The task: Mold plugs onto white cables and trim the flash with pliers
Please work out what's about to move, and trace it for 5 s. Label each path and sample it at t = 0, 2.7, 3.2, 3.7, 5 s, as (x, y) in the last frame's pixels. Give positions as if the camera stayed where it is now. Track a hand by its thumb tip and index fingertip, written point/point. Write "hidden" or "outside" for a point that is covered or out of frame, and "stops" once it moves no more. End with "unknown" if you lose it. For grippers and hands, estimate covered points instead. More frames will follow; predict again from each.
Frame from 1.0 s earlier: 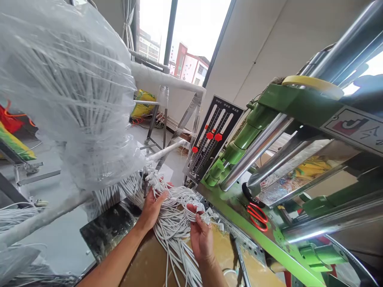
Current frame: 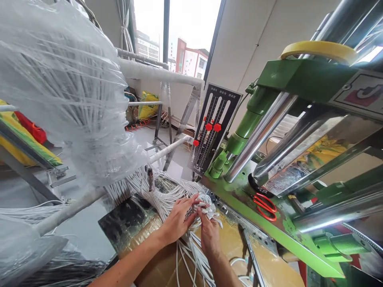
bundle of white cables: (183, 206) (177, 212) stops

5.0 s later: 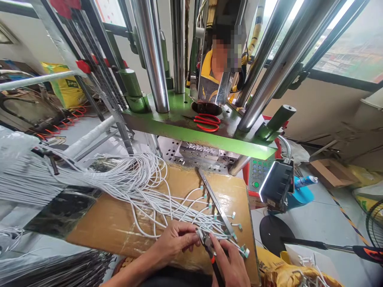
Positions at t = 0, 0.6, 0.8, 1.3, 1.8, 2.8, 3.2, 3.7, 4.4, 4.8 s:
black and orange pliers: (212, 257) (211, 259) (210, 260) (210, 261) (210, 261) (209, 260) (204, 259) (206, 261) (207, 265) (209, 260)
single white cable: (197, 233) (196, 234) (196, 235) (196, 233) (196, 230) (195, 233) (189, 229) (194, 231) (196, 234) (196, 229)
left hand: (201, 235)/(200, 247) (198, 237)/(196, 248) (198, 236)/(196, 250) (198, 236)/(197, 245) (197, 232)/(196, 239) (197, 235)/(197, 236) (190, 229)/(187, 225) (195, 236)/(195, 225) (197, 238)/(197, 233) (197, 232)/(197, 233)
right hand: (223, 273)/(211, 235) (222, 274)/(214, 236) (221, 275)/(213, 237) (213, 267)/(209, 240) unknown

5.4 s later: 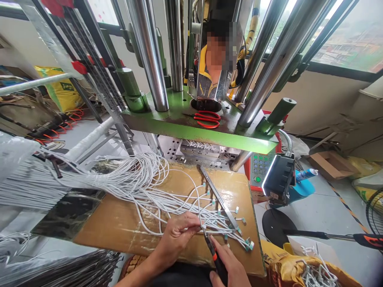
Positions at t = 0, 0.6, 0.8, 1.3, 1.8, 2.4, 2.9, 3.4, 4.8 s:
black and orange pliers: (214, 256) (215, 255) (215, 254) (215, 256) (213, 255) (215, 261) (213, 264) (226, 248) (220, 219)
single white cable: (201, 223) (202, 223) (203, 224) (205, 226) (192, 208) (192, 214) (184, 246) (167, 208) (200, 214)
left hand: (200, 227)/(205, 228) (202, 228)/(203, 226) (204, 231)/(204, 228) (205, 234)/(206, 233) (197, 208)/(198, 221) (194, 212)/(189, 235) (190, 273)/outside (170, 207)/(170, 230) (197, 215)/(201, 218)
right hand: (215, 276)/(208, 236) (217, 262)/(213, 233) (216, 260)/(214, 232) (208, 274)/(201, 250) (205, 268)/(201, 244) (219, 266)/(211, 240) (217, 257)/(220, 234) (217, 256)/(216, 236) (209, 218)/(208, 211)

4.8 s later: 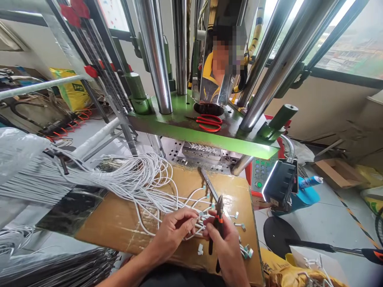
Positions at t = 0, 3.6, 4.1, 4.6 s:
left hand: (196, 218)/(200, 221) (189, 208)/(179, 213) (176, 190)/(183, 185) (186, 147)/(191, 148)

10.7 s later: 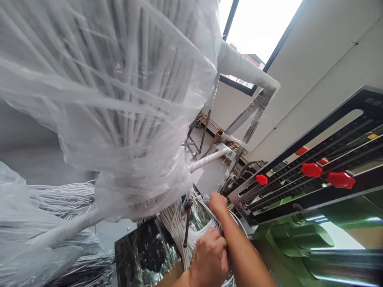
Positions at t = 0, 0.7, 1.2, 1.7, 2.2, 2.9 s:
bundle of white cables: (197, 227) (220, 250) (222, 243) (225, 247) (221, 247) (220, 254)
left hand: (221, 248)/(227, 254) (227, 227)/(225, 208) (221, 227)/(225, 210) (218, 233)/(226, 218) unknown
right hand: (209, 197)/(212, 197) (227, 265)/(225, 243) (223, 262)/(219, 242) (219, 262)/(217, 246) (218, 269)/(216, 247) (220, 282)/(219, 248)

